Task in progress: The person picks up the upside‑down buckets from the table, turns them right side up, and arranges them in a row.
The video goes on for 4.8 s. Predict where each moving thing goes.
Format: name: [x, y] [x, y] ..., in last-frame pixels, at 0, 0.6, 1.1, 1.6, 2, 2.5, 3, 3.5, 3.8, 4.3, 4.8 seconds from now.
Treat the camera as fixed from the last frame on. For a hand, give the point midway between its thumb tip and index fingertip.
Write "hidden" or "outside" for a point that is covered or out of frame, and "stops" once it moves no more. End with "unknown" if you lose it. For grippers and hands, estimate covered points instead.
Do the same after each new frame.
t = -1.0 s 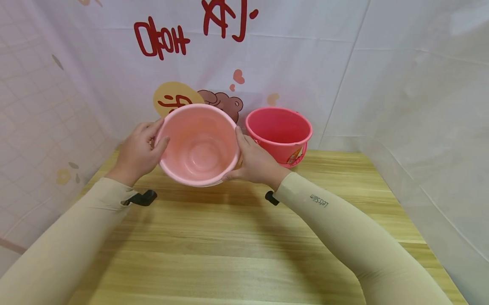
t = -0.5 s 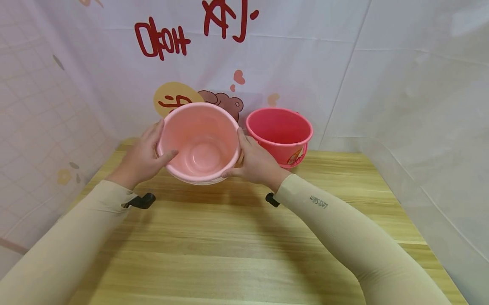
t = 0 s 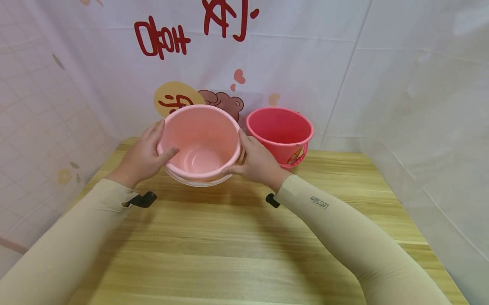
light pink plastic bucket with white handle: [201, 146] [200, 146] [201, 146] [200, 146] [201, 147] [203, 144] [204, 143] [206, 141] stops
left hand: [172, 132] [172, 144] [173, 142] [176, 137] [178, 136] [181, 136] [181, 136] [184, 136] [185, 136] [187, 135] [188, 135]
right hand: [229, 149] [231, 146] [227, 145] [222, 143] [226, 142] [225, 139] [225, 139] [227, 135] [228, 134] stops

